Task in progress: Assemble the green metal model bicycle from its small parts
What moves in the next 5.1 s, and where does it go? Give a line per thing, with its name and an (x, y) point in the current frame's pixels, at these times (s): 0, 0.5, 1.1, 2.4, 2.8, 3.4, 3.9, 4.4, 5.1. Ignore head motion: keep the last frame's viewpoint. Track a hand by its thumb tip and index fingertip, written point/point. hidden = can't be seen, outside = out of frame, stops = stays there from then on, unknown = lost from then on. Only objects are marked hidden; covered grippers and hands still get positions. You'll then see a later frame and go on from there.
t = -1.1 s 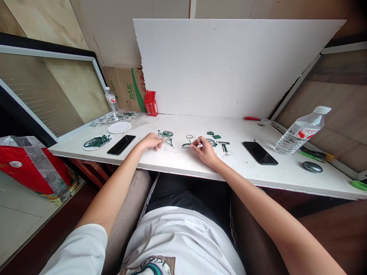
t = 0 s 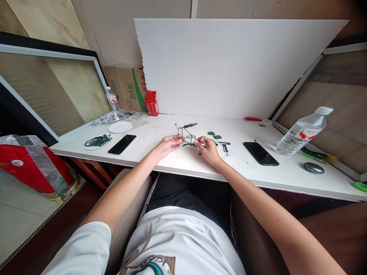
right hand: (195, 141)/(204, 145) (195, 139)/(208, 145) (193, 141)/(203, 146) (192, 142)/(204, 147) (194, 142)/(203, 146) (193, 143)/(203, 147) (192, 142)/(201, 147) (193, 141)/(199, 146) (189, 148)/(194, 148)

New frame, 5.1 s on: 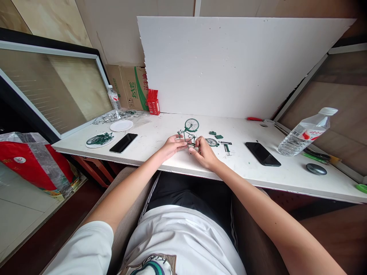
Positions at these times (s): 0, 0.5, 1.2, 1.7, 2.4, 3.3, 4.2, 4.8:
right hand: (191, 147)/(196, 148) (193, 144)/(194, 144) (194, 144)/(188, 140) (193, 145)/(189, 140) (192, 147)/(190, 146) (191, 146)/(189, 148) stops

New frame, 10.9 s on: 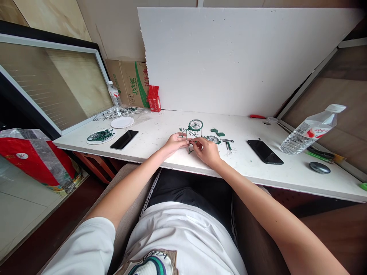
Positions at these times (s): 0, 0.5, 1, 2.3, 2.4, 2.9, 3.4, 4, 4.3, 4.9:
left hand: (191, 141)/(186, 136) (191, 140)/(186, 135) (191, 141)/(187, 136) (193, 139)/(190, 135) (193, 139)/(190, 134) (194, 139)/(191, 136) (199, 145)/(194, 138) (195, 138)/(196, 135) (197, 141)/(195, 138) (195, 140)/(195, 137)
right hand: (194, 143)/(192, 142) (188, 149)/(191, 149) (192, 151)/(195, 152) (197, 142)/(202, 144) stops

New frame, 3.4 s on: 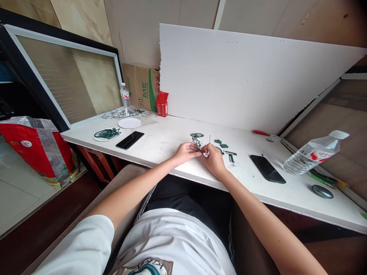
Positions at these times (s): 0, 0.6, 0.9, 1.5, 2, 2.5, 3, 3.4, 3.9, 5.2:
small thin screwdriver: (209, 142) (210, 141) (209, 142) (209, 141) (209, 141) (209, 141) (205, 146) (206, 142) (204, 145) (202, 148)
left hand: (203, 154)/(199, 147) (200, 147)/(201, 144) (201, 150)/(200, 146) (200, 149)/(199, 146) (199, 150)/(199, 148) (199, 151)/(199, 149) (199, 148)/(198, 148) stops
right hand: (202, 153)/(206, 154) (202, 151)/(206, 153) (202, 152)/(205, 154) (202, 151)/(206, 154) (201, 151)/(205, 154) (201, 152)/(203, 154) (211, 145)/(206, 139) (214, 142)/(207, 140) (209, 145)/(205, 146) (206, 146)/(203, 148)

